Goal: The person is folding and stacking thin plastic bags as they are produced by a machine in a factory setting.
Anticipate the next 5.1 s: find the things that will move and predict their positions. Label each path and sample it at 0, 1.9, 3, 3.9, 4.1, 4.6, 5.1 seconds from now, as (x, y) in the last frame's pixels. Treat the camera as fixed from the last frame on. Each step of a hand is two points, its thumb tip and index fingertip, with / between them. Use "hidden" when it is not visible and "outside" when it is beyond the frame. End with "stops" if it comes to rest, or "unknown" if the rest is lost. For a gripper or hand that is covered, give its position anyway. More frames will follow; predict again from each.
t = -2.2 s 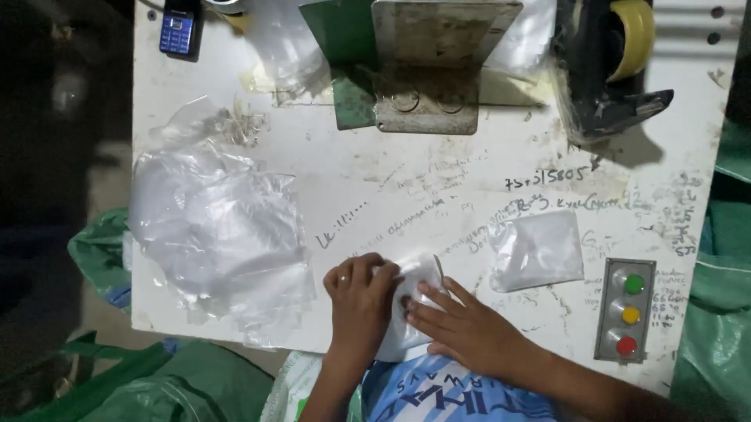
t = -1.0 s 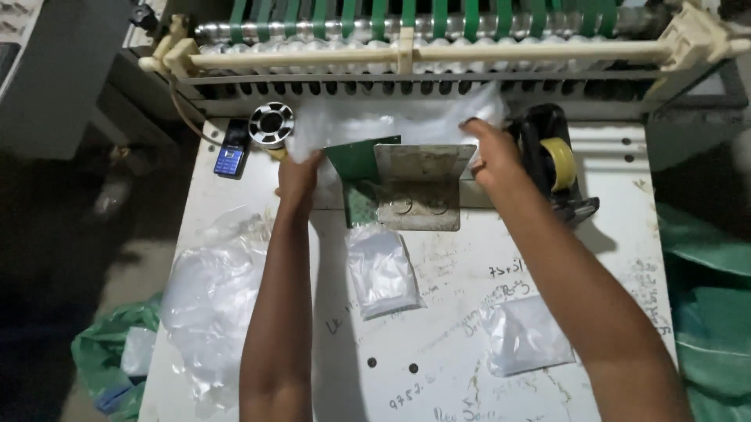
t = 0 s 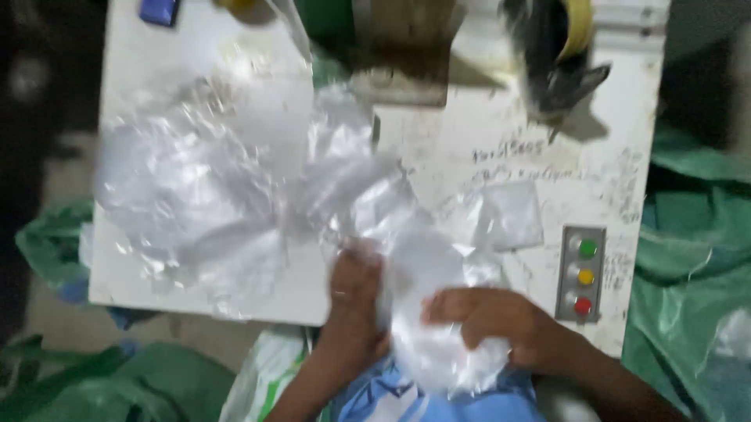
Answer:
bundle of clear plastic bags: (446, 314) (420, 320) (473, 300) (486, 278) (484, 274) (474, 289) (470, 290)
left hand: (400, 328)/(376, 264) (350, 289)/(334, 291) (503, 313)/(493, 298) (473, 261)/(485, 243) (470, 251)/(478, 230) (465, 273)/(458, 262) (462, 267)/(455, 259)
right hand: (497, 358)/(471, 351) (405, 315)/(395, 280) (472, 304)/(466, 300) (498, 268)/(496, 246) (471, 304)/(490, 269) (482, 286)/(479, 272) (480, 280)/(485, 273)

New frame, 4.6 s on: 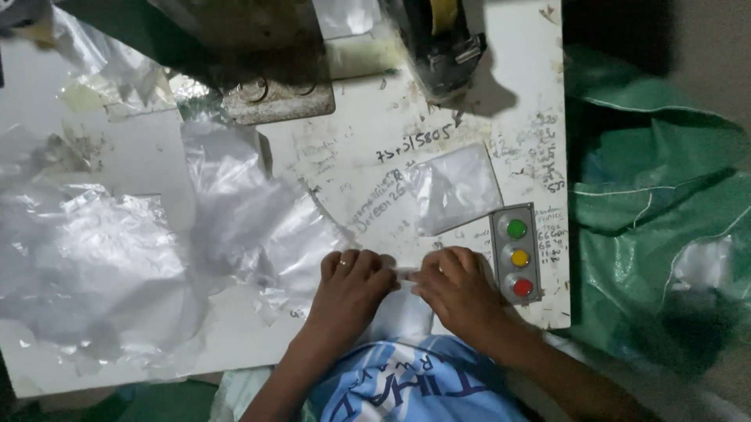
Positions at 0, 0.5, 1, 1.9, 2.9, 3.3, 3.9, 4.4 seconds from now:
bundle of clear plastic bags: (404, 302) (404, 305) (387, 264) (391, 240) (460, 189) stops
bundle of clear plastic bags: (277, 240) (277, 240) (277, 240) (277, 240) (277, 240) (278, 243) (358, 360) (362, 307)
left hand: (393, 287)/(385, 277) (389, 281)/(379, 274) (377, 303)/(373, 309) (410, 288)/(408, 289) (236, 307)/(196, 302) (279, 274)/(260, 280) (317, 337)/(299, 371) (257, 341)/(256, 342)
right hand: (416, 294)/(412, 279) (411, 290)/(415, 280) (486, 68)/(492, 73) (484, 161)/(481, 182) (372, 269)/(387, 224) (303, 292)/(319, 204) (353, 389)/(350, 343) (336, 328)/(342, 291)

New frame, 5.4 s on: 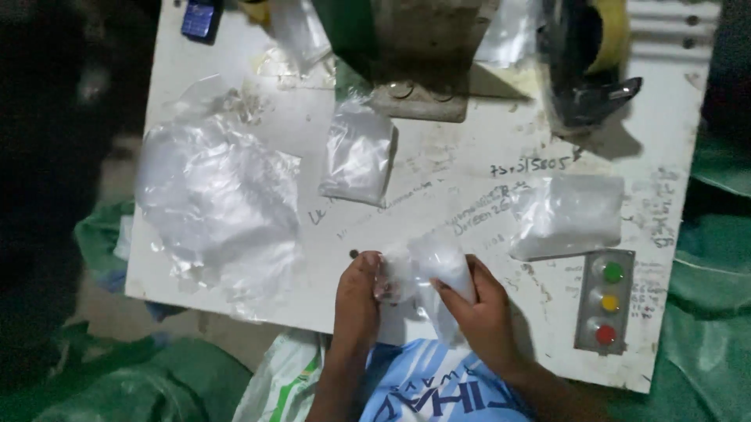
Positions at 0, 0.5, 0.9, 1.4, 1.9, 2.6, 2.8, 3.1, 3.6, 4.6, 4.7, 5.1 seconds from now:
bundle of clear plastic bags: (441, 279) (442, 295) (434, 277) (429, 235) (431, 255) (445, 298) (445, 304) (448, 302) (440, 308) (442, 244) (442, 240) (503, 285)
left hand: (370, 252)/(387, 267) (433, 271)/(425, 269) (470, 290)/(464, 281) (441, 268)/(435, 227) (424, 247)/(412, 217) (433, 293)/(432, 281) (434, 286)/(427, 275) (435, 278)/(427, 273) (414, 293)/(398, 295) (459, 282)/(454, 288) (461, 277)/(457, 281) (448, 238)/(441, 232)
right hand: (430, 287)/(435, 268) (439, 274)/(442, 241) (464, 289)/(462, 282) (451, 253)/(464, 232) (437, 276)/(442, 236) (457, 302)/(459, 255) (457, 295)/(455, 280) (458, 284)/(461, 281) (521, 216)/(520, 214) (511, 243)/(504, 258) (474, 266)/(482, 293) (519, 278)/(520, 263)

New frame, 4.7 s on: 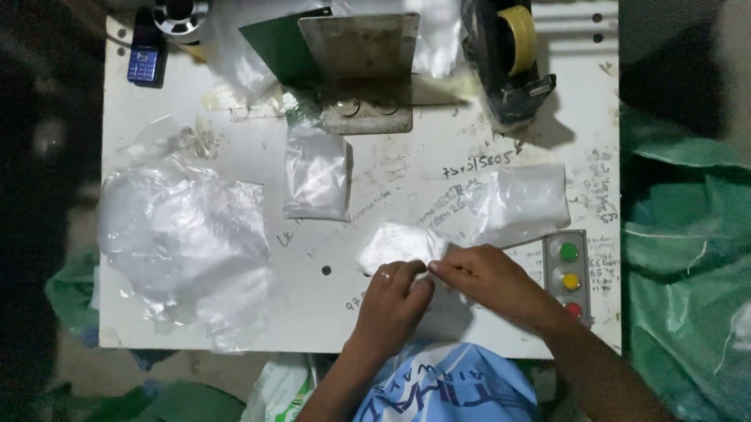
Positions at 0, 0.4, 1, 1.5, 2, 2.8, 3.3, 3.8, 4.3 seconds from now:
folded plastic bag packet: (316, 172) (316, 172) (379, 261) (411, 319) (410, 316) (364, 267) (402, 271) (461, 292) (511, 234)
bundle of clear plastic bags: (401, 249) (463, 282) (526, 198) stops
left hand: (425, 281)/(421, 286) (404, 247)/(397, 242) (370, 233)/(364, 214) (402, 298)/(396, 282) (388, 293)/(386, 289) (384, 298)/(380, 301) (424, 304)/(420, 303) (448, 294)/(436, 297) (478, 291)/(460, 256)
right hand: (434, 269)/(447, 293) (476, 272)/(476, 259) (401, 322)/(394, 275) (418, 304)/(417, 282) (411, 292)/(423, 287) (553, 73)/(543, 98) (516, 181)/(508, 186) (455, 278)/(466, 249) (520, 231)/(523, 221)

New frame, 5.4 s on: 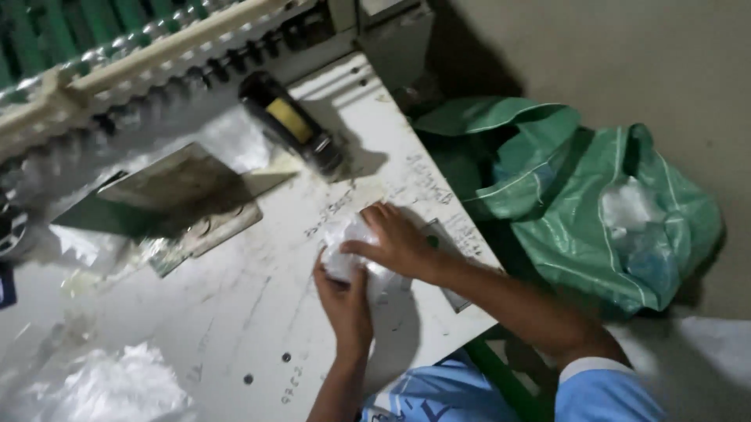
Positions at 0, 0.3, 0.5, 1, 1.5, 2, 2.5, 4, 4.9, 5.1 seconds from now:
folded plastic bag packet stack: (357, 251) (401, 233) (492, 145) hidden hidden hidden hidden hidden hidden hidden
bundle of clear plastic bags: (235, 141) (235, 141) (235, 141) (235, 141) (199, 117) (309, 216) (346, 390) (336, 347) (320, 386) (321, 367)
bundle of clear plastic bags: (88, 244) (88, 244) (88, 244) (88, 244) (48, 201) (272, 329) (236, 314) stops
left hand: (361, 265)/(329, 248) (385, 269)/(348, 232) (340, 265)/(323, 243) (64, 257)/(81, 262) (64, 218)/(53, 228) (236, 320)/(216, 288) (329, 412)/(339, 402) outside (298, 365)/(297, 367) (300, 352)/(296, 353)
right hand: (344, 250)/(367, 231) (418, 239)/(416, 220) (486, 149)/(493, 155) (277, 182)/(284, 163) (213, 131)/(224, 114) (309, 221)/(317, 189) (367, 376)/(349, 376) (321, 359)/(331, 328) (331, 382)/(310, 363) (313, 356)/(311, 328)

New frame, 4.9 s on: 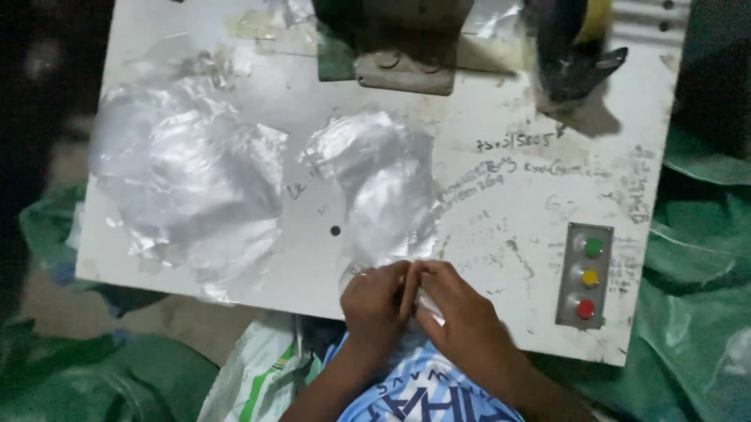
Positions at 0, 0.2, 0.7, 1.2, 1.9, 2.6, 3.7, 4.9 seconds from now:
bundle of clear plastic bags: (420, 302) (447, 289) (492, 239) (489, 247) (481, 242) (476, 260) (493, 171) (538, 234)
left hand: (421, 272)/(414, 271) (434, 263)/(426, 259) (494, 290)/(490, 292) (466, 243)/(480, 223) (461, 241)/(465, 234) (461, 259)/(463, 252) (492, 216)/(484, 226) (513, 224)/(501, 220)
right hand: (428, 305)/(413, 273) (450, 278)/(445, 246) (538, 258)/(531, 237) (496, 254)/(499, 224) (474, 318)/(467, 298) (488, 273)/(486, 257) (616, 4)/(596, 42) (529, 237)/(524, 221)

